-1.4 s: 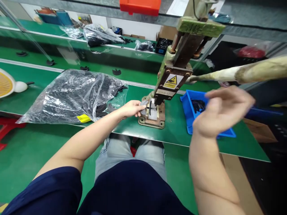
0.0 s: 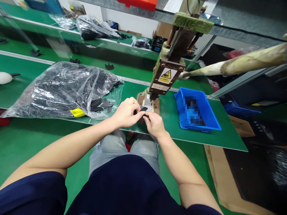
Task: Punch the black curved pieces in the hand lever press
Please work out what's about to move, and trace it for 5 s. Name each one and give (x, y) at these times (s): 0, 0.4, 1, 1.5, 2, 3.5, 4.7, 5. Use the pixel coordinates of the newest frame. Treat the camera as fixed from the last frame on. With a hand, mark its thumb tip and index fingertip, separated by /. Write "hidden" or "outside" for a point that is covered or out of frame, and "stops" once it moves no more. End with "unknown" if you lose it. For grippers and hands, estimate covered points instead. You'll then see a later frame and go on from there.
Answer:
black curved piece: (142, 111) (141, 112) (139, 105) (139, 72) stops
thin black clip: hidden hidden hidden hidden hidden (199, 110) (152, 121) (154, 120)
left hand: (144, 113)/(138, 115) (142, 112)/(137, 113) (141, 104)/(138, 107) (139, 76)/(136, 78) (124, 107)/(123, 104) (120, 121)/(118, 118) (151, 124)/(149, 122) (153, 122)/(148, 118)
right hand: (144, 117)/(142, 116) (142, 117)/(141, 117) (151, 116)/(152, 108) (172, 126)/(170, 121) unknown

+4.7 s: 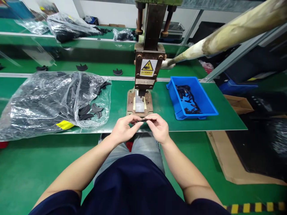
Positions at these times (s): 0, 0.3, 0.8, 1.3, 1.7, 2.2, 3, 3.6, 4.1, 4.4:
tape-wrapped press lever: (220, 39) (220, 39) (243, 32) (175, 92) (172, 90) (173, 90) (173, 91) (174, 91) stops
black curved piece: hidden hidden hidden hidden hidden (98, 107) (120, 105) (133, 99) (136, 101) (137, 101)
thin black clip: (143, 119) (145, 118) (141, 99) (138, 100) hidden hidden hidden hidden hidden hidden
left hand: (143, 123)/(141, 121) (144, 120)/(140, 116) (137, 101)/(139, 101) (138, 101)/(138, 101) (108, 102)/(110, 98) (96, 110)/(96, 106) (119, 104)/(120, 100) (137, 97)/(130, 98) (141, 98)/(135, 99) (143, 99)/(138, 98)

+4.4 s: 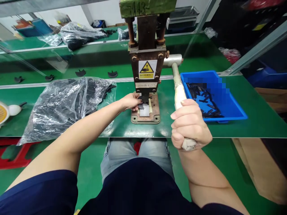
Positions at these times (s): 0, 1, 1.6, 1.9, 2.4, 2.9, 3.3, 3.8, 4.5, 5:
tape-wrapped press lever: (181, 98) (177, 96) (176, 97) (174, 98) (173, 96) (174, 96) (175, 95) (175, 95) (245, 20) (245, 20)
black curved piece: (141, 105) (141, 102) (141, 102) (141, 102) (141, 102) (141, 102) (141, 102) (141, 102) (131, 109) (136, 124)
black curved piece: hidden (101, 116) (122, 111) (127, 108) (132, 104) (134, 104) (136, 103) (136, 104) (123, 110) (126, 122)
left hand: (147, 102)/(141, 101) (101, 118)/(105, 113) (120, 112)/(123, 108) (129, 103)/(127, 106) (138, 100)/(134, 103) (140, 101)/(135, 103) (141, 102)/(136, 103) (142, 103)/(136, 104) (129, 107)/(123, 111) (129, 123)/(124, 125)
right hand: (173, 133)/(174, 133) (170, 129)/(175, 130) (171, 129)/(176, 131) (171, 130)/(178, 130) (171, 129)/(177, 129) (171, 129)/(177, 130) (172, 130)/(179, 130) (173, 129)/(180, 130) (155, 104)/(159, 94) (132, 124)/(135, 122)

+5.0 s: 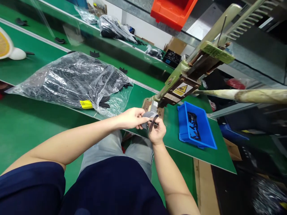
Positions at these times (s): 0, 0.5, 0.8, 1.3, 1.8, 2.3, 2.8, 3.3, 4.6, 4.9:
tape-wrapped press lever: (240, 96) (240, 96) (240, 96) (240, 96) (240, 96) (240, 96) (240, 96) (240, 96) (264, 99) (229, 109)
black curved piece: (148, 118) (148, 120) (149, 122) (145, 105) (154, 80) stops
thin black clip: hidden hidden hidden hidden hidden hidden (195, 127) (186, 129) (155, 109) (155, 110)
left hand: (152, 120)/(144, 120) (148, 115)/(142, 113) (150, 117)/(141, 119) (144, 105)/(137, 106) (149, 82)/(146, 83) (135, 112)/(134, 109) (132, 114)/(131, 112) (156, 123)/(157, 119) (153, 108)/(151, 108) (153, 110)/(153, 111)
right hand: (148, 122)/(149, 121) (148, 123)/(148, 121) (148, 125)/(147, 124) (155, 126)/(157, 120) (189, 132)/(189, 129) unknown

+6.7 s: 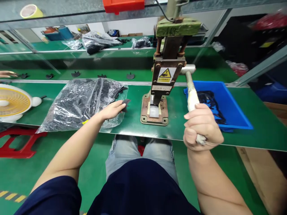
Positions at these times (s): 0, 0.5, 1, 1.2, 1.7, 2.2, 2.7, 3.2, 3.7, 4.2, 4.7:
black curved piece: (125, 103) (150, 104) stops
black curved piece: hidden hidden hidden hidden (107, 108) (114, 107) (141, 105) (146, 107) (147, 104) stops
left hand: (127, 105)/(123, 109) (154, 103)/(148, 104) (154, 105)/(152, 105) (154, 104)/(152, 105) (110, 111)/(111, 107) (115, 109)/(117, 106) (145, 106)/(143, 106) (149, 106)/(145, 106) (151, 104)/(147, 104) (152, 104)/(147, 104) (154, 104)/(148, 105)

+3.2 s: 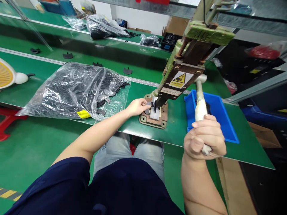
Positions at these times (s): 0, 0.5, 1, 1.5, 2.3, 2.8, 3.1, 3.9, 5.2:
tape-wrapped press lever: (201, 109) (201, 109) (201, 109) (201, 109) (276, 73) stops
black curved piece: (155, 106) (155, 106) (155, 106) (155, 106) (149, 109) (148, 123) (153, 127) (150, 125) hidden
black curved piece: (148, 107) (150, 105) (150, 105) (150, 105) (144, 106) (144, 119) (148, 121) (145, 123) (143, 86)
left hand: (151, 106)/(147, 106) (153, 105)/(149, 105) (155, 106)/(149, 104) (156, 106)/(150, 105) (150, 104)/(144, 107) (149, 120)/(143, 122) (152, 124)/(144, 127) (148, 120)/(141, 118) (144, 83)/(142, 84)
right hand: (194, 137)/(195, 140) (194, 136)/(196, 140) (196, 138)/(196, 141) (200, 139)/(196, 141) (214, 108)/(235, 95) (148, 125)/(149, 121) (149, 126)/(151, 124) (154, 129)/(153, 125) (203, 131)/(204, 126)

